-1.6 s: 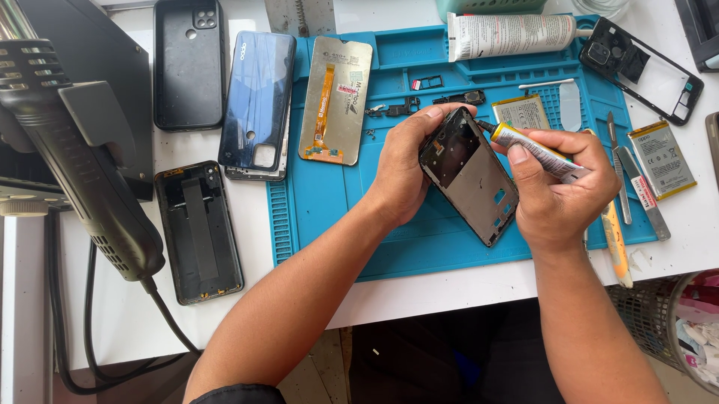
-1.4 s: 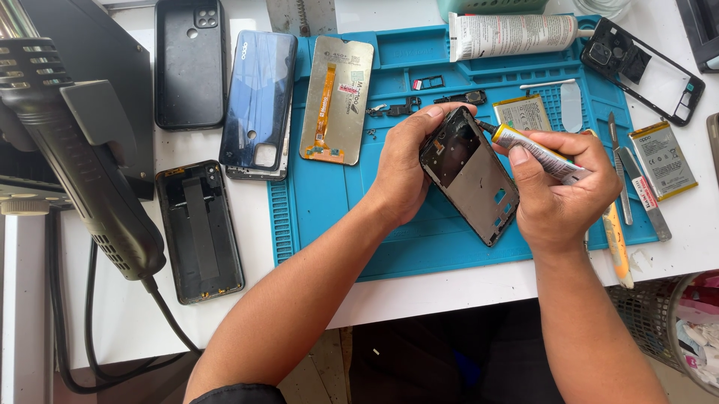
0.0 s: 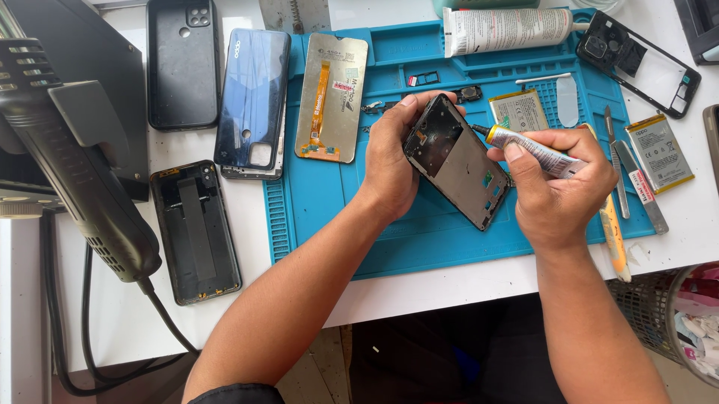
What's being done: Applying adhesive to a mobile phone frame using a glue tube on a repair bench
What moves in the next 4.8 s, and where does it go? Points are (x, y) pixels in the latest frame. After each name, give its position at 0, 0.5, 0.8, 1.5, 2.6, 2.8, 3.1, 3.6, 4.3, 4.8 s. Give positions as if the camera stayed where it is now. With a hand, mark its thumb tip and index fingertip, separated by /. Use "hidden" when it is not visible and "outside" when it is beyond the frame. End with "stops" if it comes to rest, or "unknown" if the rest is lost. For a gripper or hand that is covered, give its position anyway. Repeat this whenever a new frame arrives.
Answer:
small glue tube with yellow collar: (536, 151) (539, 152) (544, 153) (536, 150) (539, 152) (540, 153) (542, 153) (545, 153) (550, 153) (553, 154)
left hand: (408, 96)/(454, 96) (403, 93)/(450, 95) (403, 93)/(450, 93) (406, 96)/(452, 94) (399, 94)/(449, 95) (397, 94)/(447, 94) stops
right hand: (511, 140)/(525, 141) (515, 141)/(530, 143) (519, 142)/(533, 145) (512, 141)/(525, 140) (517, 142)/(530, 143) (519, 141)/(531, 145) (521, 142)/(533, 147) (517, 140)/(538, 151) stops

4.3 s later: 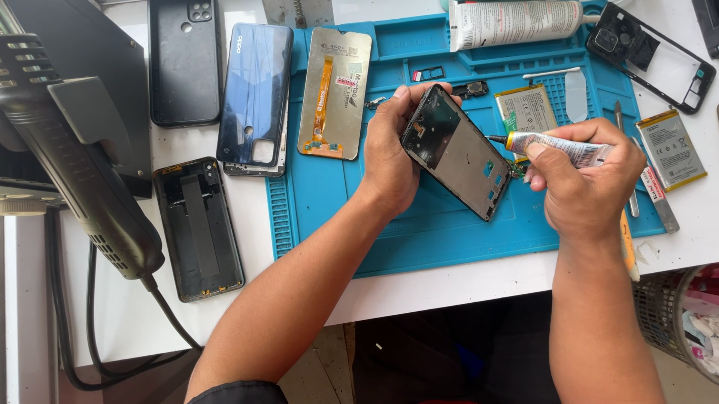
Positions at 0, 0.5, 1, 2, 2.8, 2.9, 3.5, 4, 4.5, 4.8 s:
small glue tube with yellow collar: (557, 149) (560, 150) (562, 151) (569, 159) (571, 163) (571, 162) (574, 171) stops
right hand: (530, 136)/(546, 148) (532, 138)/(549, 149) (538, 143)/(554, 150) (542, 148)/(556, 153) (543, 152)/(560, 160) (545, 151)/(559, 157) (549, 160)/(565, 165) stops

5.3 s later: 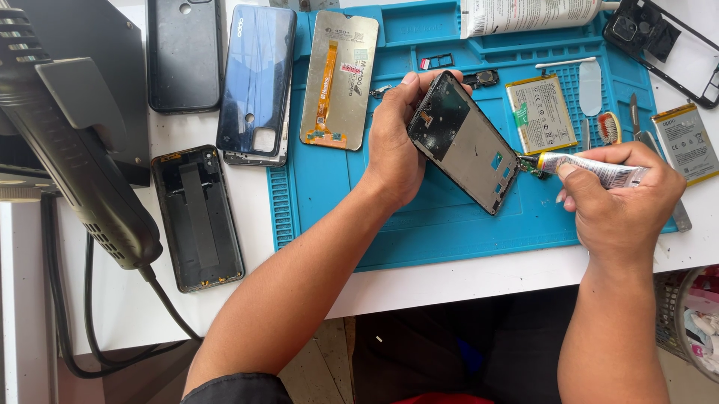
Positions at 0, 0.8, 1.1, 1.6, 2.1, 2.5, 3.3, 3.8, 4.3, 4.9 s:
small glue tube with yellow collar: (589, 169) (592, 173) (592, 173) (593, 176) (597, 178) (601, 194) (550, 237) (553, 235) (555, 235) (559, 232)
right hand: (564, 157)/(577, 161) (567, 160)/(580, 165) (567, 160)/(580, 167) (564, 162)/(580, 170) (569, 166)/(589, 174) (576, 188)/(594, 180) (526, 228)/(542, 222) (529, 225)/(545, 220) (533, 225)/(547, 220) (537, 222)/(552, 219)

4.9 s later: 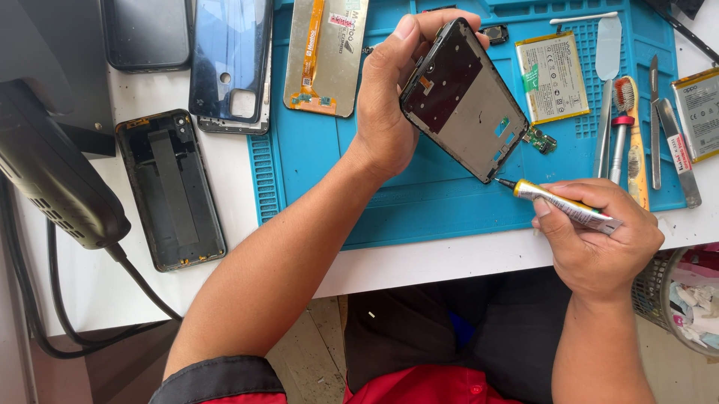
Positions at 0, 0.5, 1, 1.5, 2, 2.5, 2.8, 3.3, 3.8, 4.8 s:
black and grey phone frame: (465, 100) (466, 101) (466, 102) (466, 103) (467, 102) (467, 104) (467, 102) (465, 103) (466, 103) (448, 102)
small glue tube with yellow collar: (564, 205) (564, 203) (568, 203) (568, 204) (571, 199) (573, 196) (574, 194) (577, 194) (579, 192) (558, 202)
left hand: (402, 28)/(472, 23) (402, 30)/(475, 22) (405, 29)/(476, 23) (407, 30)/(479, 25) (408, 31)/(480, 25) (409, 32)/(480, 24) (410, 31)/(480, 25) (407, 29)/(479, 24) (409, 30)/(479, 24) (382, 19)/(462, 28)
right hand: (542, 195)/(557, 192) (542, 193)/(557, 190) (545, 193)/(559, 190) (544, 193)/(558, 190) (547, 187)/(560, 184) (550, 183)/(563, 180) (551, 181)/(563, 178) (554, 180)/(568, 179) (556, 179)/(568, 176) (532, 193)/(550, 189)

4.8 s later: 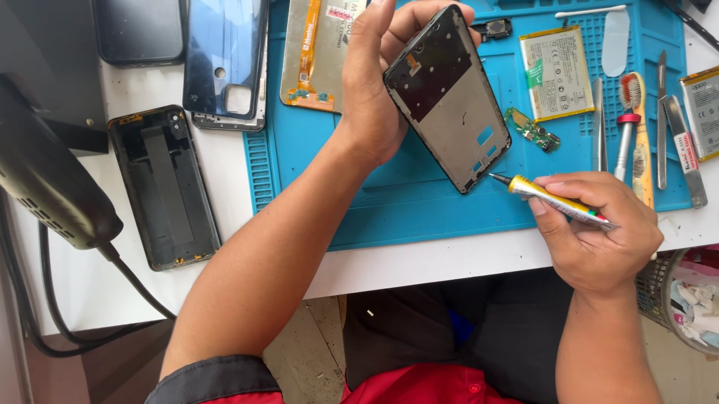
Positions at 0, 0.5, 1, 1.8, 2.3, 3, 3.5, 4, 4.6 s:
small glue tube with yellow collar: (559, 202) (559, 201) (563, 196) (563, 199) (568, 195) (571, 193) (570, 193) (576, 189) (575, 190)
left hand: (380, 10)/(464, 21) (384, 8)/(469, 19) (386, 5)/(470, 21) (391, 7)/(471, 20) (392, 9)/(471, 21) (392, 11)/(472, 21) (394, 8)/(473, 23) (397, 8)/(476, 22) (400, 6)/(475, 24)
right hand: (534, 192)/(551, 189) (533, 192)/(550, 188) (540, 184)/(556, 180) (540, 187)/(555, 183) (541, 182)/(561, 176) (544, 180)/(563, 176) (545, 181)/(563, 176) (553, 174)/(568, 172) (550, 177)/(569, 173)

